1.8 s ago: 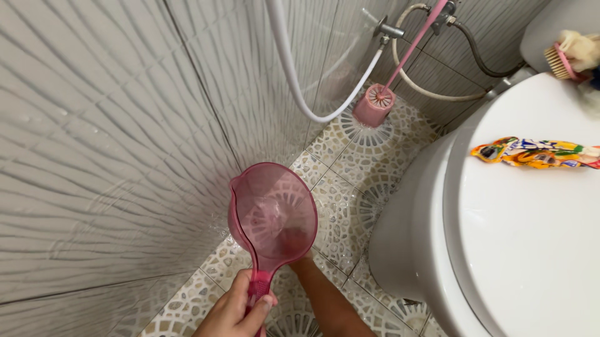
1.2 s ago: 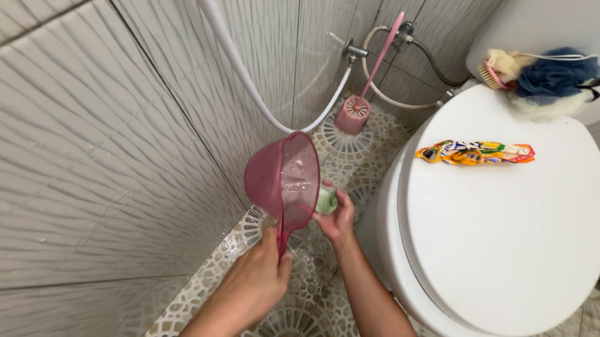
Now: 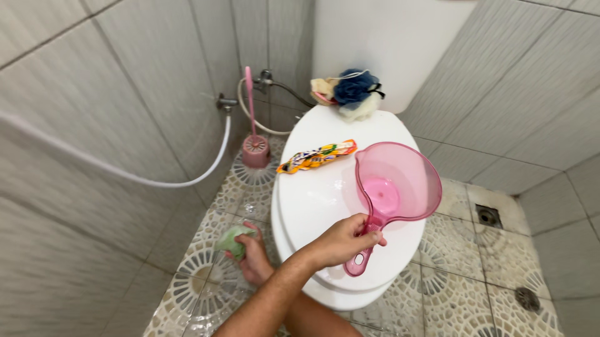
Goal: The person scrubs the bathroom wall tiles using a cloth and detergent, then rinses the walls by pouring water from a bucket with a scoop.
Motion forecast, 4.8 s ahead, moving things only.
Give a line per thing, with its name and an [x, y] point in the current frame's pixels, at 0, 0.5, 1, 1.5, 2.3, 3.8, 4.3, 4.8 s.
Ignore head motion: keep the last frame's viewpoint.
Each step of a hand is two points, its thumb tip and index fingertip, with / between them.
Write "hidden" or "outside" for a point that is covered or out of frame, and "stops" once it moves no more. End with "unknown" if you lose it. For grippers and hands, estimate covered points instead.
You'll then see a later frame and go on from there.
light green cloth: [234, 241] [233, 245] [242, 204] [196, 196] [195, 194] [207, 196] [144, 254] outside
orange detergent sachet: [317, 157] [314, 161] [216, 182] [147, 217] [157, 219] [267, 282] stops
left hand: [380, 235]/[379, 234] [332, 169]/[325, 136] [222, 189]/[215, 168] [157, 206]/[163, 194] [163, 208]/[160, 182] [236, 261]/[212, 236] outside outside
right hand: [238, 239]/[244, 223] [252, 226]/[262, 215] [261, 199]/[250, 183] [217, 189]/[191, 173] [213, 184]/[193, 174] [202, 192]/[196, 191] [134, 237]/[135, 241] outside

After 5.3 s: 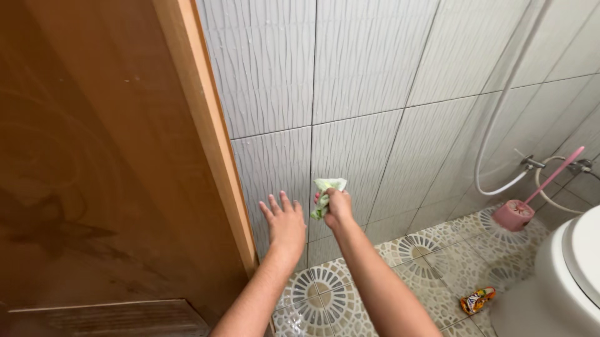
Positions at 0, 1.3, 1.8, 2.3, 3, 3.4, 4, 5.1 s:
light green cloth: [325, 195] [282, 190] [260, 205] [212, 193] [204, 251] [104, 225] [76, 191] [62, 231]
left hand: [298, 226]/[292, 203] [223, 254]/[207, 256] [212, 254]/[198, 248] [178, 287]/[164, 279] outside/[114, 331] [118, 313]/[99, 304] [110, 312]/[87, 303] outside
right hand: [328, 190]/[327, 184] [283, 200]/[270, 187] [271, 210]/[248, 209] [230, 201]/[204, 196] [207, 255]/[183, 260] [128, 237]/[90, 234] [114, 207]/[73, 199] [93, 247]/[51, 251]

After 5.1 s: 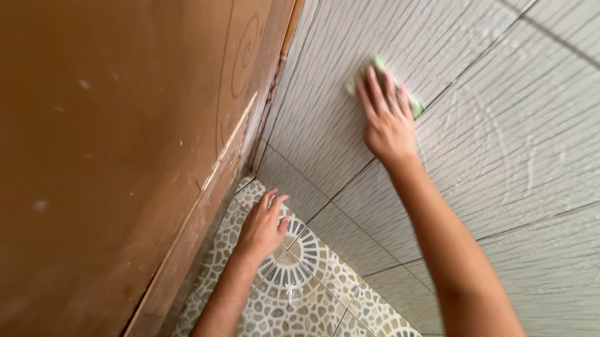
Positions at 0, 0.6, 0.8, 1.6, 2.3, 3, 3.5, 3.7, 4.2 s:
light green cloth: [384, 89] [392, 193] [329, 151] [327, 219] [320, 229] [326, 208] [364, 220] [380, 261] [385, 261]
left hand: [287, 220]/[283, 196] [279, 277]/[273, 253] [283, 287]/[272, 255] [283, 282]/[272, 252] stops
right hand: [378, 125]/[359, 94] [389, 218]/[373, 191] [329, 174]/[313, 151] [320, 228]/[307, 211] [316, 244]/[307, 224] [329, 231]/[320, 210] [361, 240]/[355, 220] [381, 276]/[371, 255] [389, 285]/[382, 262]

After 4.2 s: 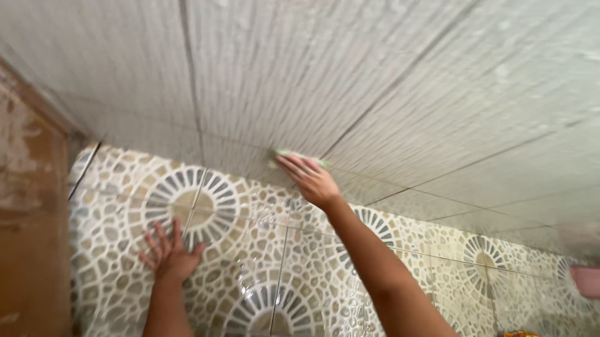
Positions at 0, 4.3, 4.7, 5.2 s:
light green cloth: [297, 159] [285, 188] [275, 181] [334, 184]
left hand: [203, 238]/[174, 216] [291, 123]/[273, 81] [222, 236]/[187, 221] [223, 243]/[189, 223]
right hand: [311, 180]/[293, 162] [293, 204]/[275, 190] [291, 192]/[270, 183] [325, 186]/[304, 176]

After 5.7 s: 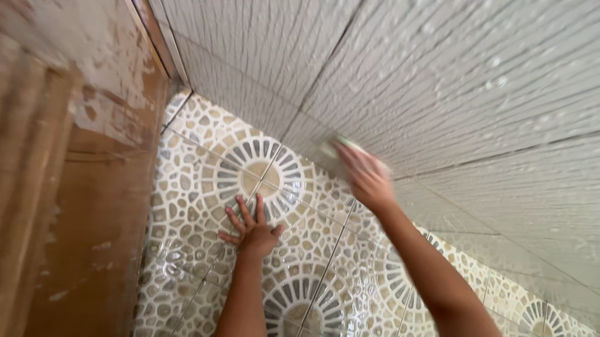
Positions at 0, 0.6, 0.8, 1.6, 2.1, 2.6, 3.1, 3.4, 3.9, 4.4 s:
light green cloth: [349, 154] [285, 90] [448, 158] outside outside outside outside outside outside outside
left hand: [282, 225]/[257, 195] [284, 224]/[259, 193] [283, 224]/[257, 193] [352, 177]/[345, 144] outside outside [537, 144]/outside [598, 150]/outside outside unknown
right hand: [359, 172]/[341, 150] [307, 123]/[282, 95] [441, 164]/[448, 141] outside outside outside outside outside outside outside

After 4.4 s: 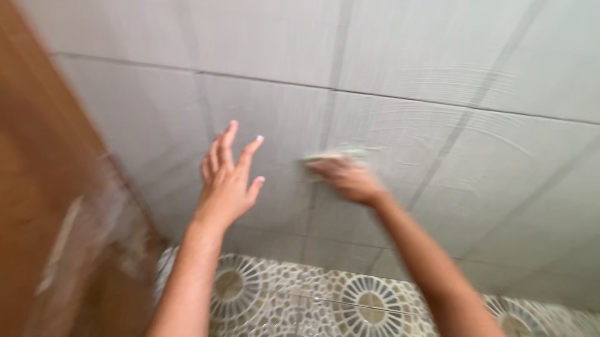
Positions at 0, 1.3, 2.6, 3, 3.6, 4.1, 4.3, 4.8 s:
light green cloth: [333, 158] [499, 181] outside hidden hidden hidden hidden hidden
left hand: [260, 181]/[256, 139] [431, 210]/[447, 175] outside unknown
right hand: [338, 178]/[319, 162] [506, 188]/[514, 175] outside unknown

